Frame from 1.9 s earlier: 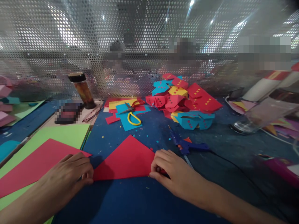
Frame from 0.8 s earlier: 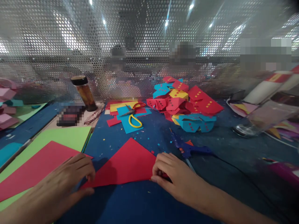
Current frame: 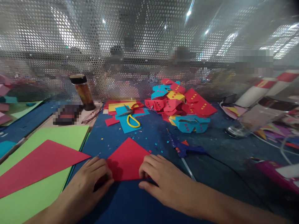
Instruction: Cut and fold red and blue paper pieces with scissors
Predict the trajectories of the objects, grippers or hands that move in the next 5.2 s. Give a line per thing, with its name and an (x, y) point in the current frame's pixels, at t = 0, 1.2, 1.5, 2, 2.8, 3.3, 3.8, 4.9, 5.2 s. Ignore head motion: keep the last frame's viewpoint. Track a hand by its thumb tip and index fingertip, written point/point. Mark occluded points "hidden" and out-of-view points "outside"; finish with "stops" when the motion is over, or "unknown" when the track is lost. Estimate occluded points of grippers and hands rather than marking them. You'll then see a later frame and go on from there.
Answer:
left hand: (113, 176)/(110, 184) (115, 175)/(114, 181) (116, 174)/(114, 181) (117, 174)/(113, 181) (118, 174)/(114, 181) (119, 176)/(114, 181) (120, 179)/(132, 180) (120, 178)/(126, 180) (121, 175)/(118, 182)
right hand: (141, 186)/(142, 182) (132, 176)/(135, 177) (134, 176)/(137, 178) (137, 176)/(139, 178) (142, 175)/(143, 176) (143, 174)/(145, 176) (147, 175)/(146, 175) (150, 173)/(150, 177) (151, 174)/(150, 177)

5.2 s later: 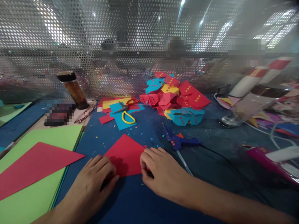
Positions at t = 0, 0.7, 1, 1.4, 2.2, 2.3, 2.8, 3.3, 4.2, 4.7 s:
left hand: (117, 172)/(114, 178) (110, 172)/(109, 177) (107, 173)/(104, 178) (102, 175)/(99, 179) (91, 176)/(89, 180) (91, 176)/(89, 180) (86, 178)/(81, 182) (79, 178)/(74, 183) (111, 178)/(118, 180) (113, 178)/(117, 182)

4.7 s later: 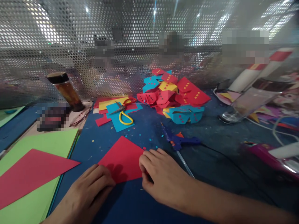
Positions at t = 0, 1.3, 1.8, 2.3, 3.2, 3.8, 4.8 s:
left hand: (110, 185)/(115, 189) (112, 187)/(116, 187) (112, 186)/(116, 184) (108, 188)/(115, 186) (108, 186)/(116, 187) (105, 183)/(112, 187) (95, 182)/(99, 190)
right hand: (149, 173)/(145, 173) (164, 170)/(157, 172) (141, 181)/(141, 182) (140, 177)/(140, 181) (135, 178)/(137, 178) stops

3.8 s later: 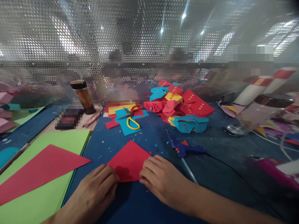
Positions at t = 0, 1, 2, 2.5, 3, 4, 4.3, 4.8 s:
left hand: (115, 180)/(120, 185) (105, 179)/(108, 187) (98, 176)/(98, 182) (99, 174)/(97, 180) (98, 174)/(97, 180) (99, 173)/(100, 177) (105, 177)/(111, 182) (119, 174)/(115, 181)

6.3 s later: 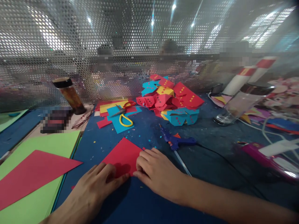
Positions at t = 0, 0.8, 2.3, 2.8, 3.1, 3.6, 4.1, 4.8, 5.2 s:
right hand: (135, 174)/(140, 172) (142, 172)/(147, 171) (156, 169)/(161, 171) (159, 168)/(164, 169) (160, 169)/(165, 169) (162, 168)/(167, 169) (164, 167)/(169, 169) (165, 167)/(170, 169) (167, 166)/(172, 168)

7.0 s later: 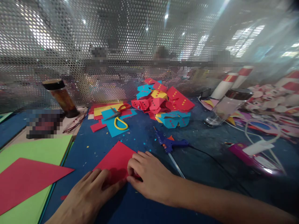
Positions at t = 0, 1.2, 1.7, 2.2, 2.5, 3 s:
left hand: (100, 190)/(126, 180) (113, 181)/(119, 181) (118, 176)/(120, 180) (110, 178)/(111, 181) (107, 179)/(107, 183) (102, 180)/(101, 186)
right hand: (129, 177)/(131, 175) (136, 173)/(135, 174) stops

